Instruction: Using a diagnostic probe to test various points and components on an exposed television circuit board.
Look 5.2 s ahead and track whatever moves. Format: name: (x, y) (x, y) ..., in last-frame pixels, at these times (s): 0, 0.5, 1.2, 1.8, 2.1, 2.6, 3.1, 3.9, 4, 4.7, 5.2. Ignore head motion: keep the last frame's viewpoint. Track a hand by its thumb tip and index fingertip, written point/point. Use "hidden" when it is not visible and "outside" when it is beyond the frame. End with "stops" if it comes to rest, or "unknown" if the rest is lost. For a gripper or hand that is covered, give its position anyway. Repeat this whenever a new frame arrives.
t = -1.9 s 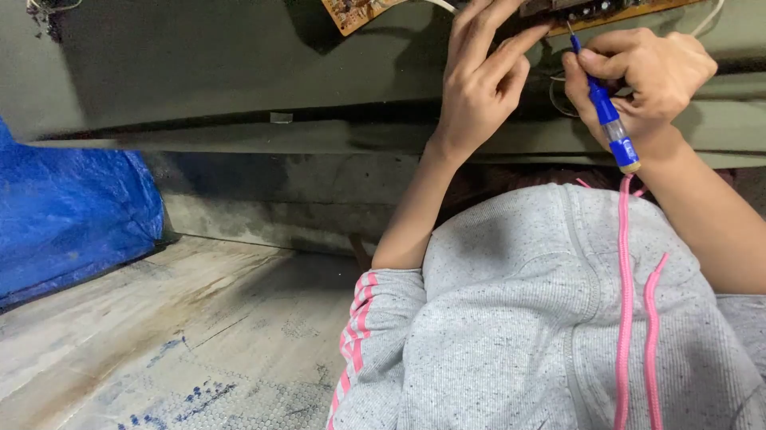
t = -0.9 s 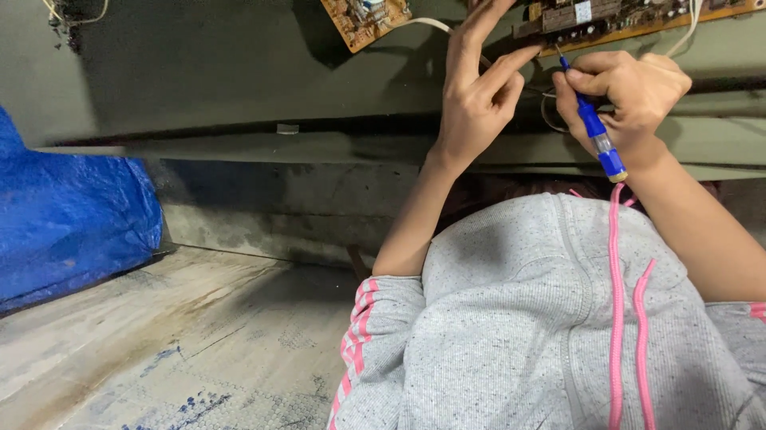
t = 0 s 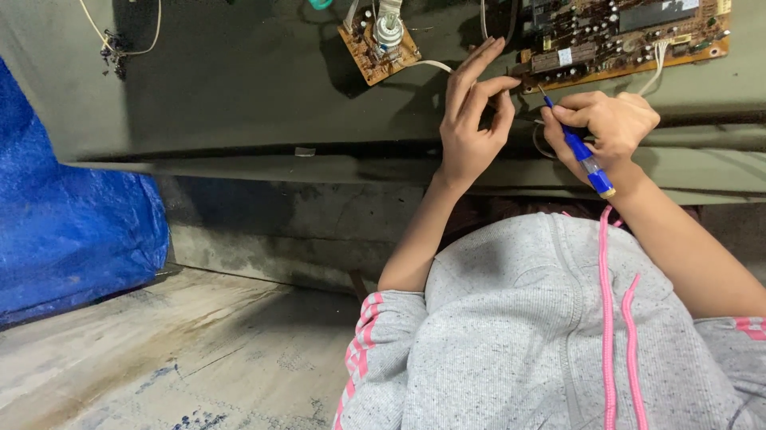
left hand: (508, 86)/(517, 80) (512, 89)/(538, 77) stops
right hand: (544, 101)/(552, 124) (551, 99)/(559, 120) (553, 98)/(567, 117) (554, 97)/(563, 119) (552, 98)/(561, 119) (560, 100)/(570, 124) (555, 95)/(559, 121) stops

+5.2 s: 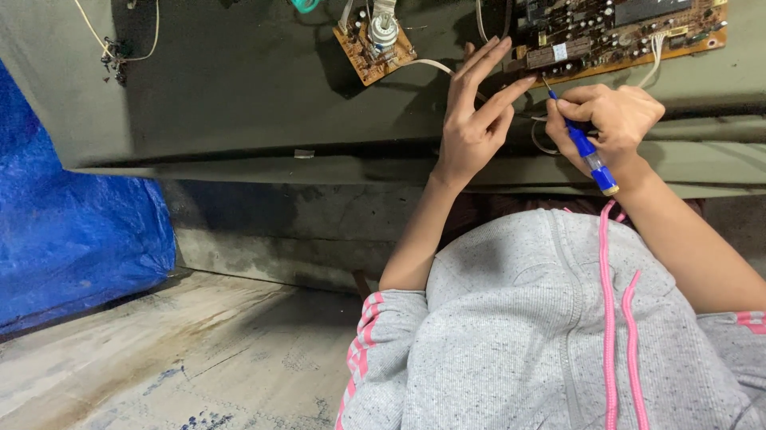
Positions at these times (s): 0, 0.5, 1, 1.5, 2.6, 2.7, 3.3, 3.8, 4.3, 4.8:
blue tester screwdriver probe: (580, 141) (582, 140) (580, 139) (592, 146) (608, 144) (612, 143) (663, 127) (613, 125) (598, 122) (598, 121)
left hand: (507, 87)/(534, 75) (505, 88)/(532, 75) (504, 88)/(531, 75) (516, 85)/(505, 57) (550, 49)/(570, 22) (553, 48)/(569, 23) (550, 40)/(564, 19) (540, 65)/(519, 52) (538, 65)/(535, 54) (535, 68)/(536, 56)
right hand: (549, 94)/(560, 115) (548, 93)/(560, 117) (548, 90)/(561, 121) (557, 104)/(567, 120) (568, 107)/(583, 115) (570, 107)/(585, 112) (632, 83)/(647, 85) (572, 86)/(588, 94) (560, 84)/(578, 95) (561, 83)/(579, 95)

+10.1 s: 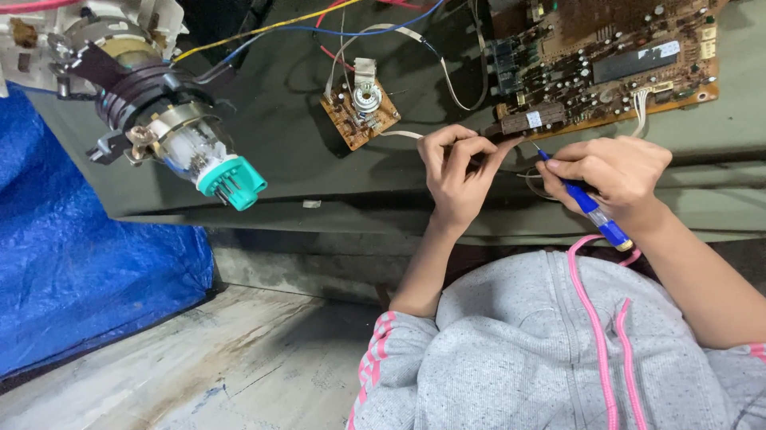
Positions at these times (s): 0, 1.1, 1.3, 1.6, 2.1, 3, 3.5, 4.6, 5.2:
blue tester screwdriver probe: (584, 199) (582, 209) (582, 210) (590, 215) (589, 215) (589, 212) (589, 213) (580, 206) (586, 209)
left hand: (512, 136)/(491, 147) (519, 151)/(500, 122) (519, 156)/(500, 126) (520, 155)/(501, 128) (519, 154)/(499, 132) (521, 152)/(501, 131) (521, 151)/(501, 131) (509, 151)/(502, 127) (510, 154)/(502, 129)
right hand: (539, 161)/(558, 171) (541, 174)/(560, 180) (539, 175)/(561, 181) (548, 175)/(570, 186) (548, 177)/(567, 184) (548, 173)/(567, 182) (546, 174)/(569, 182) (534, 170)/(550, 176) (537, 171)/(550, 179)

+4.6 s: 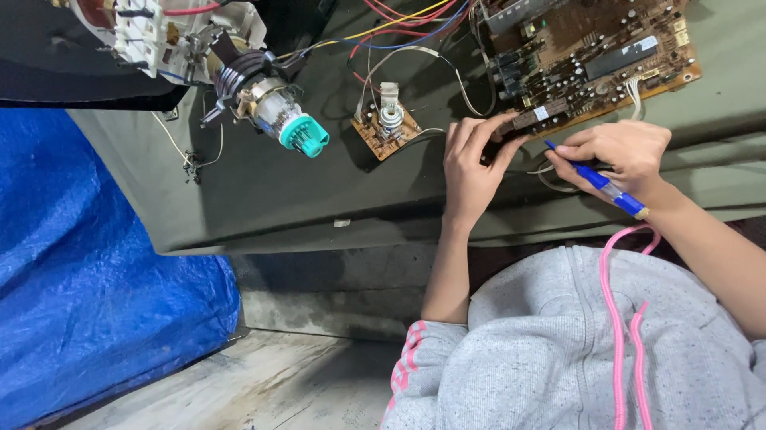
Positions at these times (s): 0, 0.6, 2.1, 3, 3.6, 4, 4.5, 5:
left hand: (521, 135)/(512, 115) (522, 136)/(513, 115) (529, 134)/(512, 117) (525, 138)/(510, 118) (521, 139)/(511, 118) (524, 138)/(511, 118) (538, 133)/(510, 121) (537, 130)/(509, 120)
right hand: (546, 150)/(562, 155) (549, 150)/(562, 157) (561, 141)/(575, 150) (552, 142)/(566, 154) (543, 147)/(557, 157) (541, 140)/(557, 158) (561, 142)/(569, 154) (558, 140)/(572, 154)

